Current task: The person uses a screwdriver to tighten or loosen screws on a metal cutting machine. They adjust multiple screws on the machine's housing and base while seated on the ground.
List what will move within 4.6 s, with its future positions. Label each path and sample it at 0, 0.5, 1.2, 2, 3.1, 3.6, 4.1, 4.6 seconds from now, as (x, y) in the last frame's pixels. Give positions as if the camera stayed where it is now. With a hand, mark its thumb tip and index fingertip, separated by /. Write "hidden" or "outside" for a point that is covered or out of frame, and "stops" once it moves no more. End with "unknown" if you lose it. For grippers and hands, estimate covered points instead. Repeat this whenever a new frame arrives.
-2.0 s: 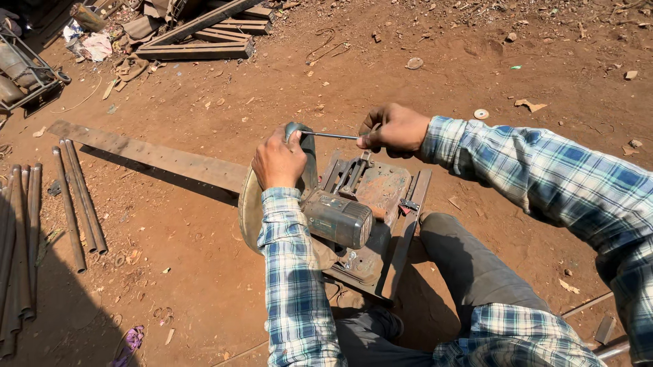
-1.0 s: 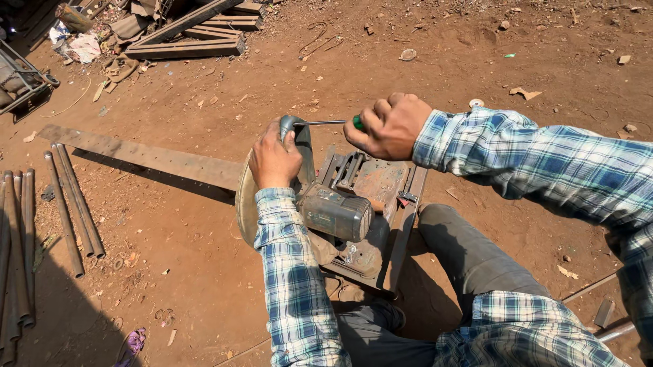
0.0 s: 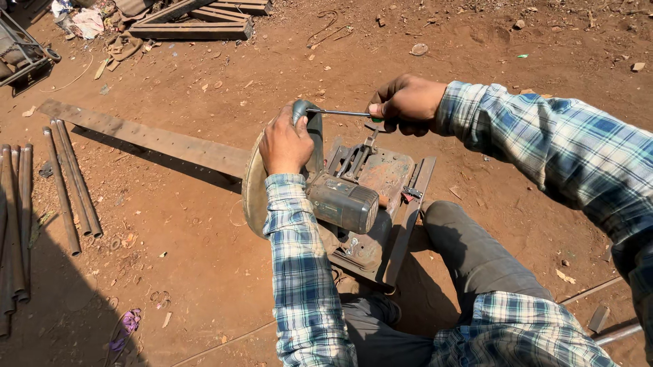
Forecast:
green-handled screwdriver: (361, 114) (375, 105) (380, 107) (353, 181) (343, 171) (343, 173) stops
left hand: (303, 119)/(293, 102) (316, 115)/(304, 96) (318, 127)/(302, 109) (321, 172)/(310, 162) (307, 161)/(287, 154) (306, 164)/(288, 156) stops
right hand: (378, 106)/(371, 87) (413, 115)/(391, 103) (394, 108)/(397, 101) (384, 195)/(376, 176) (394, 189)/(391, 176) (397, 192)/(389, 180) (395, 191)/(391, 181) (402, 195)/(387, 190)

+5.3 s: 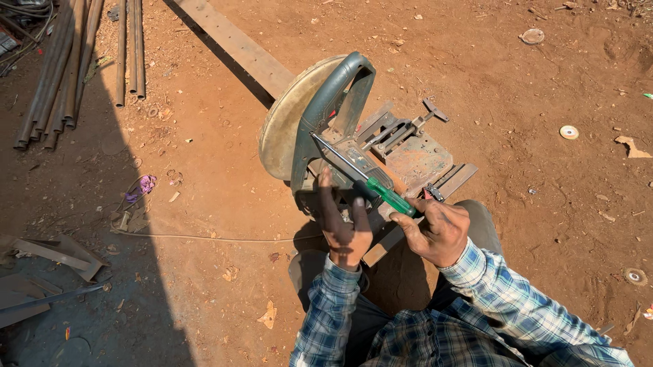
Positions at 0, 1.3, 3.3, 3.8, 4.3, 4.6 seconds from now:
green-handled screwdriver: (365, 177) (367, 169) (444, 136) (418, 163) (389, 153) (387, 167)
left hand: (355, 195)/(324, 171) (401, 204)/(405, 186) (371, 114)/(361, 91) (357, 125)/(346, 102) (341, 123)/(331, 104) (342, 123)/(333, 104)
right hand: (394, 215)/(412, 207) (413, 204)/(421, 197) (467, 203)/(473, 195) (442, 174)/(431, 166) (390, 172)/(403, 154) (394, 182)/(404, 160)

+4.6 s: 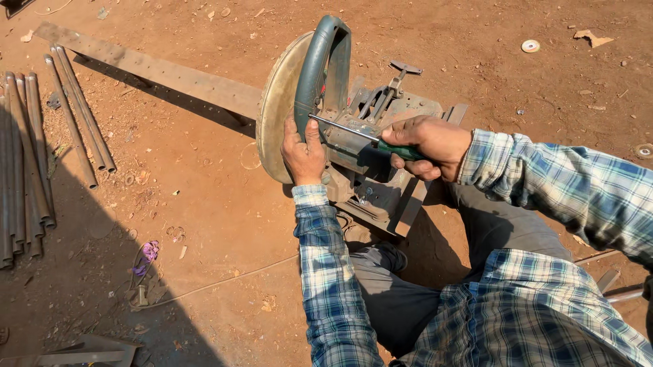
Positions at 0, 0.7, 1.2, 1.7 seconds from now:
green-handled screwdriver: (370, 138) (369, 133) (367, 128) (365, 121)
right hand: (383, 148)/(383, 125) (385, 138)/(384, 111) (385, 142)/(371, 118) (389, 137)/(371, 113)

